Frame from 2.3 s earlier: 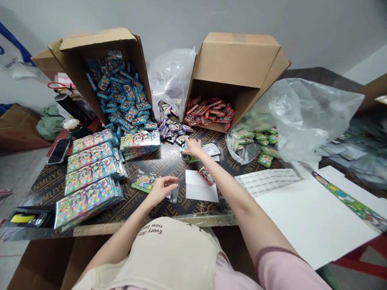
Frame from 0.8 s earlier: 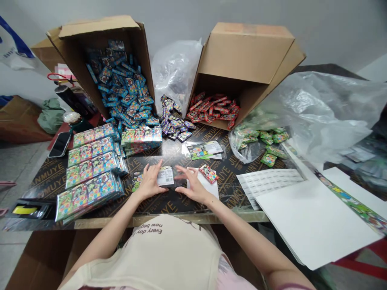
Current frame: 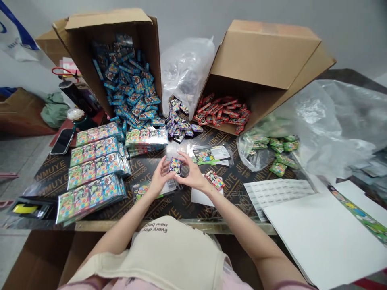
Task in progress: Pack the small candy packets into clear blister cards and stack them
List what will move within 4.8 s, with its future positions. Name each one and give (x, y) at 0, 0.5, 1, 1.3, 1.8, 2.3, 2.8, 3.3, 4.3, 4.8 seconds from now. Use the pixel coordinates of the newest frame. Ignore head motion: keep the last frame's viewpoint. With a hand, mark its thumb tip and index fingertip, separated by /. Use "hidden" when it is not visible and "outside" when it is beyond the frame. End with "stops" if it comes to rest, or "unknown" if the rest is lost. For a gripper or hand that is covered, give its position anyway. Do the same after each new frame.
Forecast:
clear sleeve with green printed card: (155, 189) (155, 190) (158, 186) (157, 181) (161, 189) stops
purple candy packet: (175, 165) (176, 177) (180, 183) hidden hidden hidden hidden hidden hidden hidden
red candy packet: hidden hidden hidden hidden hidden (212, 119) (196, 162) (179, 165) (189, 181) (182, 188)
red candy packet: hidden hidden hidden hidden hidden hidden (190, 167) (184, 165) (174, 162) (174, 162)
left hand: (176, 174)/(169, 158) (174, 178)/(173, 180) (164, 195)/(164, 167) (165, 191)/(161, 163) (169, 199)/(171, 177) (169, 199)/(172, 177) (182, 176)/(178, 165) (177, 170)/(170, 165) (167, 199)/(169, 173) (167, 197)/(163, 168)
right hand: (177, 174)/(178, 154) (178, 189)/(177, 164) (182, 192)/(178, 171) (178, 191)/(180, 167) (202, 125)/(198, 114) (213, 129)/(207, 124) (203, 161)/(203, 152) (186, 175)/(191, 158) (186, 193)/(187, 172) (183, 195)/(186, 172)

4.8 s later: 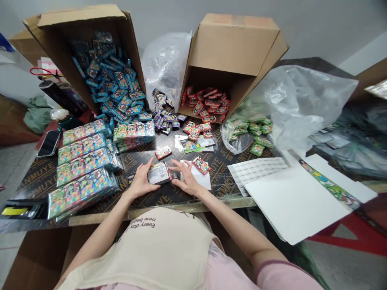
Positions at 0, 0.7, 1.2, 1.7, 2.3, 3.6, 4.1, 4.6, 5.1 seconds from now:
clear sleeve with green printed card: (150, 176) (150, 182) (150, 185) (148, 185) (147, 184) (168, 181) (168, 183) (169, 183) (171, 185)
green candy packet: (257, 149) (259, 147) (195, 159) (170, 176) (170, 173) hidden hidden hidden hidden
left hand: (158, 184)/(153, 158) (160, 187)/(171, 176) (181, 172)/(179, 164) (170, 173)/(168, 174) (172, 175)/(168, 174) (157, 162)/(159, 165) (161, 164)/(161, 164) (164, 166)/(163, 167) (167, 169)/(171, 167)
right hand: (171, 180)/(173, 158) (250, 145)/(266, 141) (205, 158)/(201, 155) (172, 188)/(170, 164) (169, 188)/(172, 159) (171, 158)/(176, 150) (171, 163)/(172, 160) (170, 163)/(171, 164) (197, 165)/(202, 152)

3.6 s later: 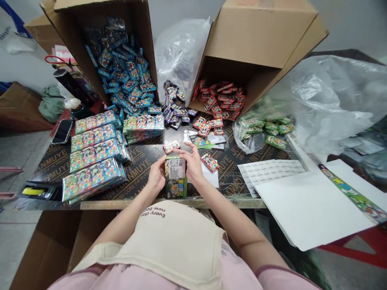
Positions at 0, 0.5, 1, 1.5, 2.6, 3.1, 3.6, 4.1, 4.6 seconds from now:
clear sleeve with green printed card: (176, 176) (177, 177) (178, 178) (179, 179) (178, 179) (177, 180) (176, 179) (151, 176) (179, 172)
small white label sheet: (206, 174) (206, 174) (206, 174) (206, 174) (203, 170) (202, 173) (202, 173) (200, 170) (202, 165)
red candy packet: (209, 162) (209, 162) (209, 162) (210, 160) (231, 161) stops
left hand: (166, 156)/(168, 159) (171, 158)/(171, 158) (174, 160)/(173, 161) (176, 163)/(180, 162) (176, 162)/(180, 161) (173, 165)/(174, 166) (172, 162)/(174, 160) (162, 188)/(173, 180) (169, 158)/(170, 156)
right hand: (181, 153)/(186, 145) (180, 158)/(181, 155) (180, 158)/(181, 159) (205, 162)/(212, 149) (206, 158)/(207, 159) (177, 159)/(180, 161) (185, 152)/(185, 148) (214, 162)/(213, 163) (214, 157)/(212, 157)

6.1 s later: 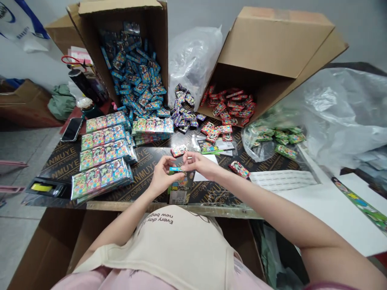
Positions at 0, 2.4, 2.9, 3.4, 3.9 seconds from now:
clear sleeve with green printed card: (180, 182) (151, 123) stops
small white label sheet: (206, 169) (202, 167) (187, 186) (195, 195) (194, 184)
left hand: (185, 176)/(179, 167) (142, 240)/(133, 247) (165, 175)/(178, 180) (187, 203)/(181, 191) (178, 178)/(180, 178)
right hand: (180, 169)/(184, 164) (208, 167)/(221, 161) (200, 190)/(197, 187) (220, 205)/(220, 181) (211, 196)/(210, 172)

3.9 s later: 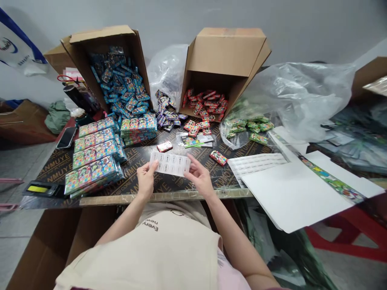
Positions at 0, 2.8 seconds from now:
small white label sheet: (171, 164) (186, 164)
left hand: (157, 161)/(160, 163) (56, 105)/(61, 109)

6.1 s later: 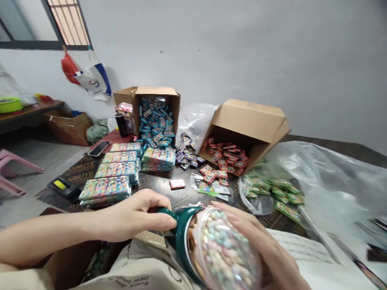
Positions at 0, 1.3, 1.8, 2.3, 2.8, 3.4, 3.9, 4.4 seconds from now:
red candy packet: hidden (196, 167) (202, 194) (199, 203) (217, 212) (207, 208) stops
green mug with domed lid: (212, 246) hidden hidden (118, 135) stops
clear sleeve with green printed card: (213, 190) (213, 190) (213, 190) (213, 190) (213, 190) (207, 187) (163, 210) (161, 213)
right hand: (208, 276)/(223, 217) (203, 206)/(209, 194) (203, 215)/(207, 204) (197, 215)/(201, 204) (208, 207)/(213, 201) (200, 188)/(198, 187) (184, 192)/(181, 185) (167, 201)/(171, 199)

